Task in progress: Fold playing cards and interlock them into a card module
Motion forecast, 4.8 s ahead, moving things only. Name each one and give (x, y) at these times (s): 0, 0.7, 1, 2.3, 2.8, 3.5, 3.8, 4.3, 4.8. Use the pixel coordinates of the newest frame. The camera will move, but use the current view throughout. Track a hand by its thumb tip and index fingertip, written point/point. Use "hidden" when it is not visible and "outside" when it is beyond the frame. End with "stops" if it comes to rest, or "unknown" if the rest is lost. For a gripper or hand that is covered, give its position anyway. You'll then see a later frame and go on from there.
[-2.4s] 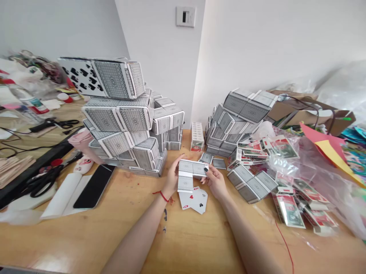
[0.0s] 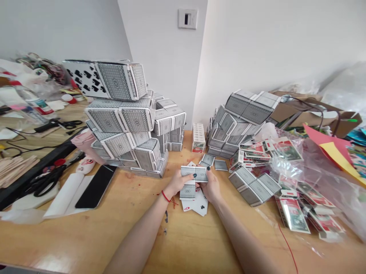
interlocked folded card module: (192, 178) (192, 178) (190, 177) (188, 166) (185, 160) (187, 168) (183, 159) (183, 160) (187, 161)
low clubs playing card: hidden hidden hidden hidden (197, 172) (203, 167) (203, 169) (202, 172) (201, 175)
left hand: (197, 176)/(198, 172) (197, 177)/(199, 173) (194, 175)/(195, 175) (182, 165)/(183, 161) (182, 165)/(179, 161) (181, 164)/(181, 165) (180, 165)/(179, 161) (183, 165)/(181, 158) (186, 167)/(186, 167)
right hand: (207, 170)/(199, 173) (209, 171)/(207, 185) (206, 171)/(206, 182) (200, 178)/(202, 167) (198, 179)/(203, 166) (207, 173)/(208, 170) (209, 172)/(210, 172) (207, 174)/(206, 172) (207, 173)/(202, 170)

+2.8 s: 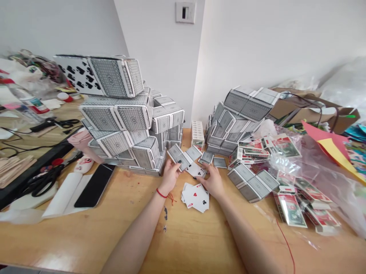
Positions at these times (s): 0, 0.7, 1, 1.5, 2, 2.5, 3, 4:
interlocked folded card module: (184, 158) (186, 166) (182, 157) (182, 158) (186, 159) (191, 160) (192, 163) (193, 165)
low clubs playing card: (196, 170) (202, 165) (202, 166) (200, 169) (200, 172) (203, 172) stops
left hand: (181, 163)/(178, 159) (179, 162)/(179, 163) (179, 163)/(178, 159) (182, 163)/(179, 156) (185, 164)/(185, 164) (188, 167)/(190, 167) (188, 168)/(190, 163) (184, 165)/(183, 158)
right hand: (197, 177)/(202, 163) (206, 170)/(207, 167) (207, 169)/(208, 170) (206, 171)/(205, 169) (206, 171)/(201, 168) (208, 168)/(203, 166) (205, 170)/(200, 169) (206, 169)/(202, 169)

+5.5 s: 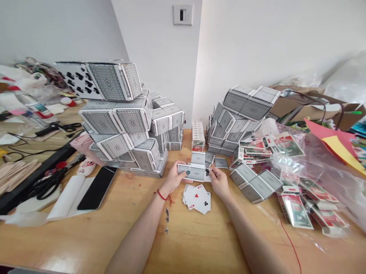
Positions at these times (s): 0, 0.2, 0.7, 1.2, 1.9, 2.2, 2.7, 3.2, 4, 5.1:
left hand: (190, 173)/(185, 166) (190, 173)/(185, 166) (190, 173)/(185, 166) (188, 173)/(186, 164) (188, 171)/(187, 166) (187, 174)/(187, 167) (183, 177)/(190, 170) unknown

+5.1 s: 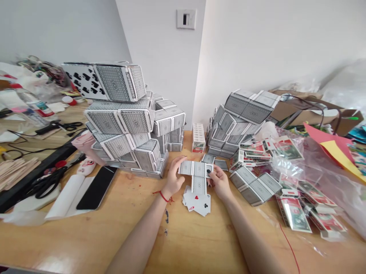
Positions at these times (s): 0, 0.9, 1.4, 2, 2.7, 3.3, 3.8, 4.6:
interlocked folded card module: (197, 174) (196, 178) (195, 179) (194, 180) (193, 178) (188, 180) (191, 177) (190, 174)
left hand: (183, 176)/(187, 160) (190, 175)/(189, 166) (185, 170)/(189, 167) (187, 172)/(192, 168) (183, 165)/(185, 161) (176, 161)/(178, 162) (182, 157)/(187, 156) (184, 159)/(187, 158)
right hand: (209, 172)/(207, 168) (206, 174)/(204, 178) (205, 175)/(207, 181) (203, 175)/(206, 182) (205, 177)/(204, 178) (197, 180)/(195, 181) (200, 177)/(201, 182) (198, 178)/(199, 184)

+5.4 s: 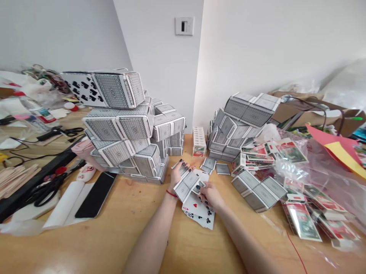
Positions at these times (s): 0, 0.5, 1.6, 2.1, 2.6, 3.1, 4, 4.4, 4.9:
interlocked folded card module: (188, 184) (189, 184) (216, 161) (193, 166) (192, 170) (193, 172) (192, 176) stops
low clubs playing card: hidden hidden hidden (204, 176) (201, 181) (200, 185) hidden hidden hidden
left hand: (184, 161)/(184, 166) (182, 161)/(183, 165) (184, 166)/(190, 156) (192, 170)/(191, 159) (182, 164)/(185, 156) (188, 168)/(186, 157) (181, 160)/(181, 154) (182, 159)/(184, 161) (183, 159)/(184, 162)
right hand: (197, 189)/(200, 193) (196, 185)/(200, 193) (213, 178)/(209, 182) (205, 181)/(202, 173) (199, 183)/(197, 188) (199, 185)/(196, 188) (194, 190)/(192, 194) stops

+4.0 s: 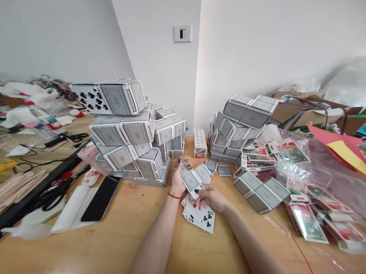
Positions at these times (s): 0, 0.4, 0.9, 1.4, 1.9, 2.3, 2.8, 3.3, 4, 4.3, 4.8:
interlocked folded card module: (193, 178) (194, 179) (195, 179) (195, 179) (195, 178) (194, 174) (197, 173) (204, 167) stops
left hand: (183, 162)/(182, 157) (183, 161)/(186, 164) (184, 161)/(186, 164) (184, 162)/(185, 165) (184, 163)/(185, 163) (193, 171)/(192, 159) (195, 172)/(196, 162) (203, 182)/(202, 178) (201, 179)/(202, 176) (200, 178)/(199, 181) (198, 176)/(197, 178)
right hand: (196, 192)/(195, 196) (194, 192)/(195, 194) (195, 192)/(196, 194) (196, 193)/(196, 194) (195, 191)/(197, 193) (197, 192)/(195, 187) (197, 184)/(195, 194) (205, 177)/(202, 186) (203, 178)/(204, 193) (205, 178)/(203, 188) (205, 177)/(203, 185)

